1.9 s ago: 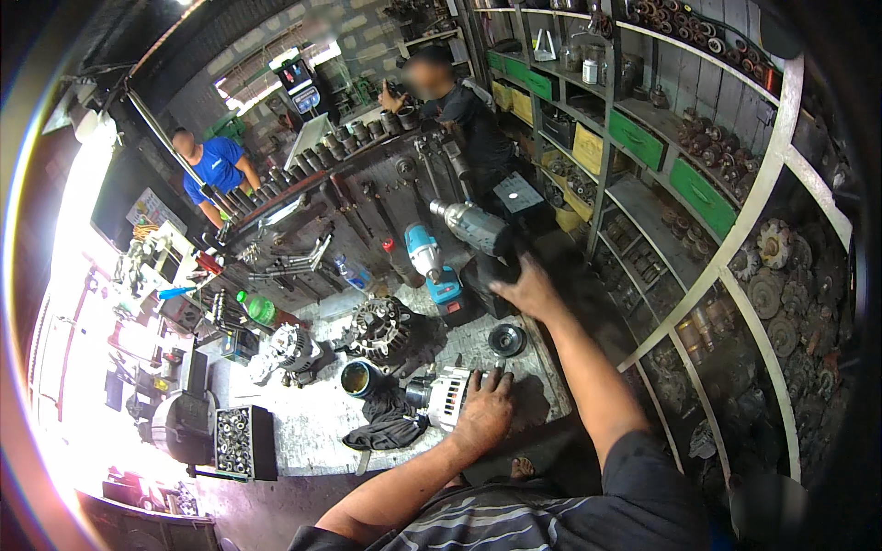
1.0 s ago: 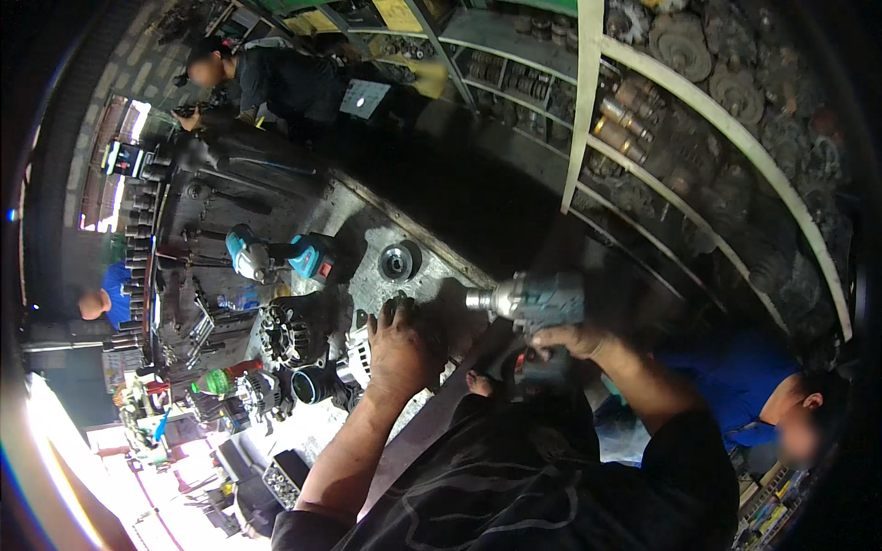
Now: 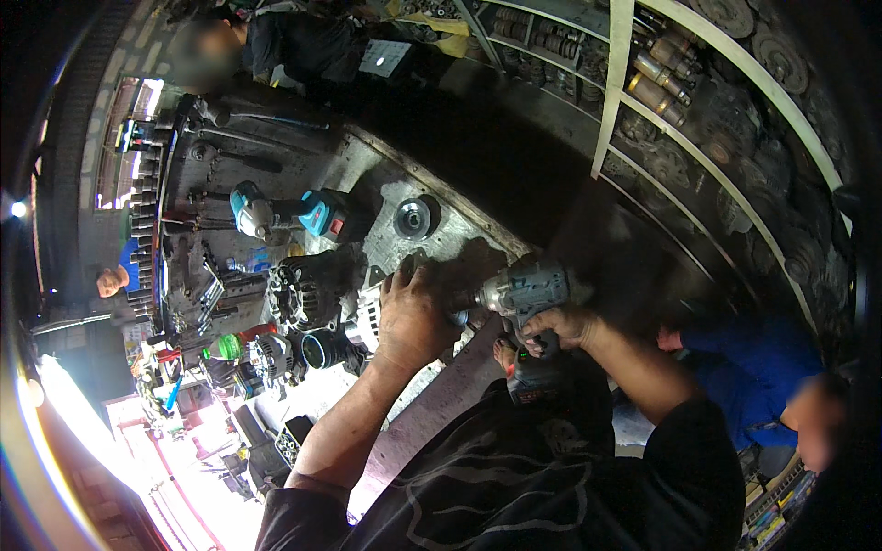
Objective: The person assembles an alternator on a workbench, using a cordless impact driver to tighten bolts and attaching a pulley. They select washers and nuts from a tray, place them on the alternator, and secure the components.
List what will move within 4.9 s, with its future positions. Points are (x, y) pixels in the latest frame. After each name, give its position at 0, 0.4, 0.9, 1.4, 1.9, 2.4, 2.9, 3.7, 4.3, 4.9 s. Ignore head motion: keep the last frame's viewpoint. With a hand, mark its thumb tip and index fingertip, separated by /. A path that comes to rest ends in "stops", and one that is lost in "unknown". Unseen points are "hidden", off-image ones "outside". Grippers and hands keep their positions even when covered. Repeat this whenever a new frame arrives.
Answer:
right hand: (524, 330)/(509, 327) (524, 324)/(509, 319) (525, 326)/(518, 310) (524, 328)/(510, 318) (528, 328)/(525, 308) (536, 327)/(527, 303) (523, 335)/(510, 319) (524, 338)/(509, 326) (523, 338)/(509, 330) (522, 341)/(508, 334)

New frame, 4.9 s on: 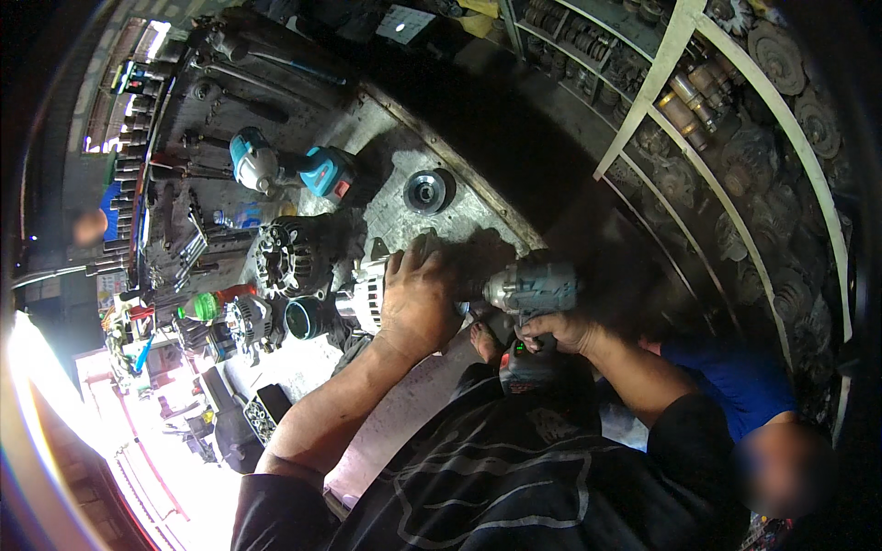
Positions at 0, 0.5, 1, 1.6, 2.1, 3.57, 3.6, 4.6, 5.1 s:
grey cordless impact wrench: (533, 303) (533, 304) (532, 303) (532, 299) (535, 295) (579, 333) (578, 336) (269, 401) (274, 397)
silver alternator with black band: (384, 299) (384, 298) (384, 298) (383, 297) (383, 295) (403, 302) (403, 302) (415, 279) (421, 268)
dark alternator pulley: hidden hidden hidden hidden hidden (455, 287) (455, 287) (472, 268) (476, 261)
left hand: (451, 300)/(470, 255) (448, 301)/(464, 257) (448, 301)/(460, 258) (449, 298)/(460, 258) (447, 299)/(458, 258) (415, 361)/(376, 322) (416, 365)/(377, 326) (289, 386)/(279, 380) (290, 380)/(284, 376)
right hand: (524, 334)/(510, 325) (524, 330)/(505, 321) (525, 332)/(507, 327) (523, 332)/(506, 321) (528, 324)/(507, 310) (563, 351)/(565, 300) (557, 356)/(562, 305) (447, 259)/(483, 231) (460, 250)/(492, 247)

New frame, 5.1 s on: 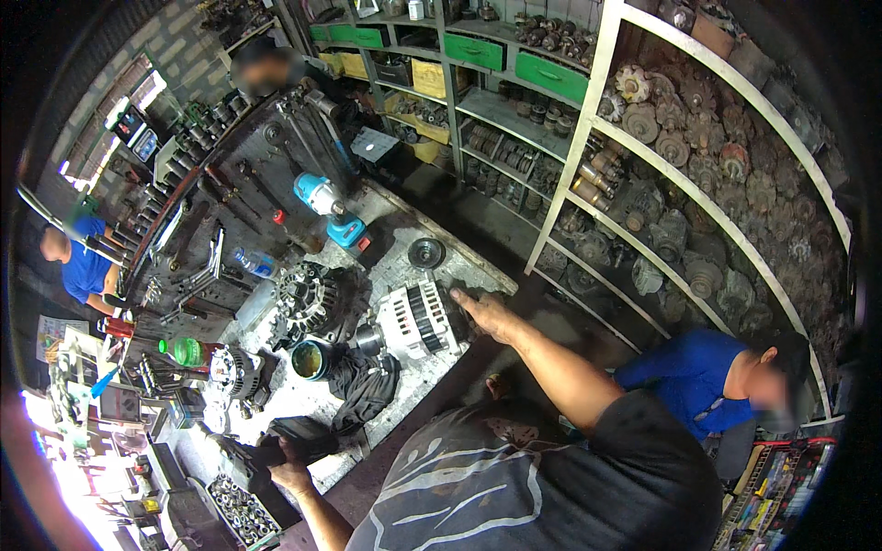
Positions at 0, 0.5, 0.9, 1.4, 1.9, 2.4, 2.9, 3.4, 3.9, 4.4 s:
grey cordless impact wrench: (259, 456) (248, 458) (393, 370) (576, 315) (574, 293) (505, 304) stops
dark alternator pulley: (462, 307) (464, 306) (466, 300) (470, 291) (474, 277) stops
left hand: (280, 436)/(269, 435) (289, 445)/(269, 435) (427, 399)/(412, 374) (510, 338)/(470, 274) (551, 304)/(525, 279) (454, 319)/(437, 298) (458, 317)/(453, 294) (462, 322)/(451, 294) stops
right hand: (455, 291)/(467, 304) (461, 291)/(470, 287) (396, 416)/(390, 357) (547, 345)/(544, 296) (566, 324)/(548, 293) (502, 321)/(494, 317) stops

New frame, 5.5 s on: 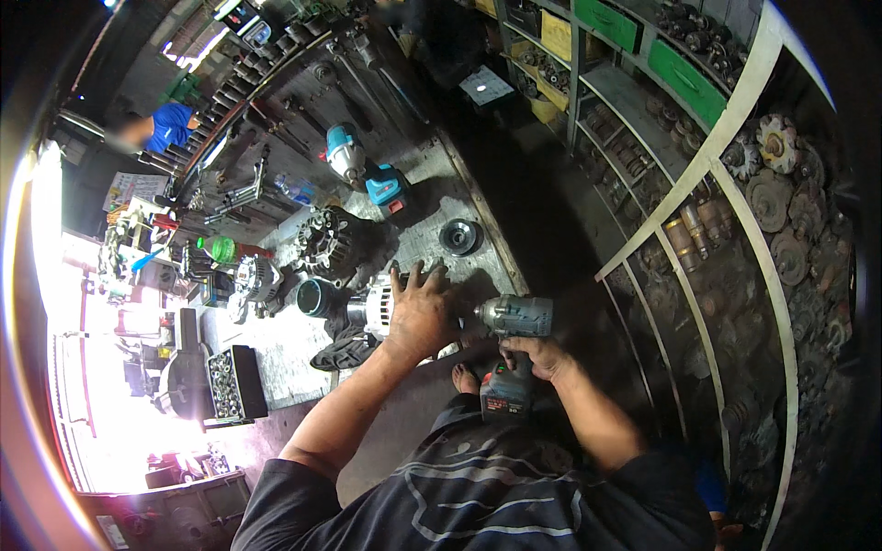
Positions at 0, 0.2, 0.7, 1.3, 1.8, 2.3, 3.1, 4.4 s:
grey cordless impact wrench: (515, 332) (525, 328) (553, 325) (474, 166) (400, 124) stops
silver alternator with black band: (397, 307) (396, 306) (403, 302) (409, 301) (403, 306) (401, 303) (413, 304) (414, 295)
dark alternator pulley: (452, 308) (452, 308) (452, 308) hidden hidden hidden (468, 300) (464, 271)
left hand: (463, 322)/(461, 286) (470, 325)/(465, 283) (464, 308)/(454, 281) (462, 300)/(459, 287) (455, 306)/(454, 287) (457, 313)/(450, 268) (428, 344)/(398, 271) (422, 341)/(394, 266)
right hand: (503, 343)/(501, 333) (512, 335)/(513, 325) (544, 333)/(551, 301) (477, 176)/(483, 158) (399, 149)/(407, 126) (449, 225)/(458, 200) (459, 292)/(457, 293) (489, 307)/(492, 286)

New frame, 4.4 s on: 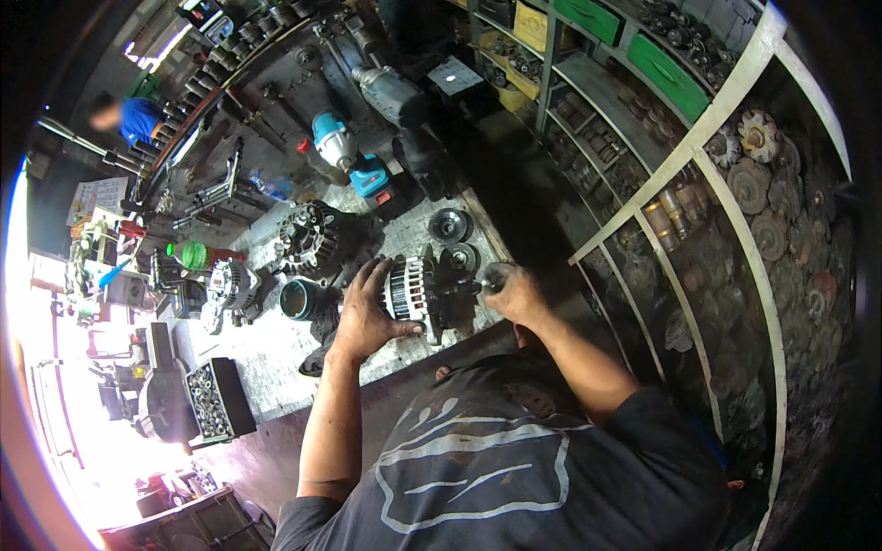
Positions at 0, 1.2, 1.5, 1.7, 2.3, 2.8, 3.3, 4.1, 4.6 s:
metal alternator fan with pointed blades: (441, 292) (517, 261) (489, 283) (444, 302) (312, 373) (287, 433) (265, 510) (352, 550) (296, 543)
left hand: (421, 336)/(385, 260) (420, 331)/(387, 266) (408, 325)/(379, 286) (434, 319)/(416, 289) (317, 374)/(300, 376) (297, 433)/(297, 424) (271, 510)/(269, 509) (357, 547)/outside (301, 543)/(304, 547)
right hand: (481, 296)/(482, 274) (557, 259)/(516, 248) (529, 270)/(494, 266) (477, 297)/(463, 289) (344, 353)/(336, 318) (303, 426)/(283, 399) (271, 483)/(254, 470) (238, 480)/(236, 471) (234, 441)/(233, 430)

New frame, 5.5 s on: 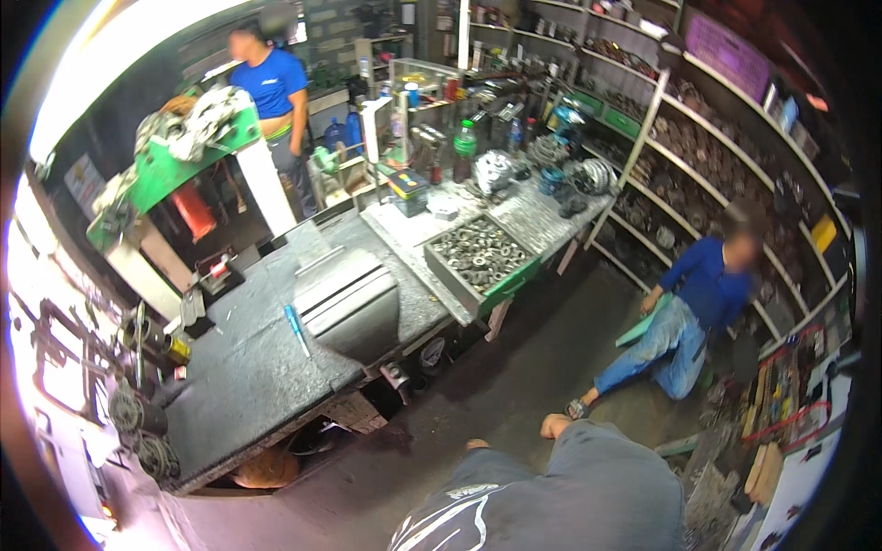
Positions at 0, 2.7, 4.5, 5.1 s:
metal alternator fan with pointed blades: hidden (560, 163) (527, 230) hidden
hammer with blue grip: hidden (600, 99) (542, 217) (537, 213)
left hand: outside (582, 166)/(571, 135) (545, 236)/(511, 228) unknown
right hand: (533, 436)/(537, 435) (618, 91)/(610, 78) (543, 217)/(546, 218) (541, 215)/(543, 214)

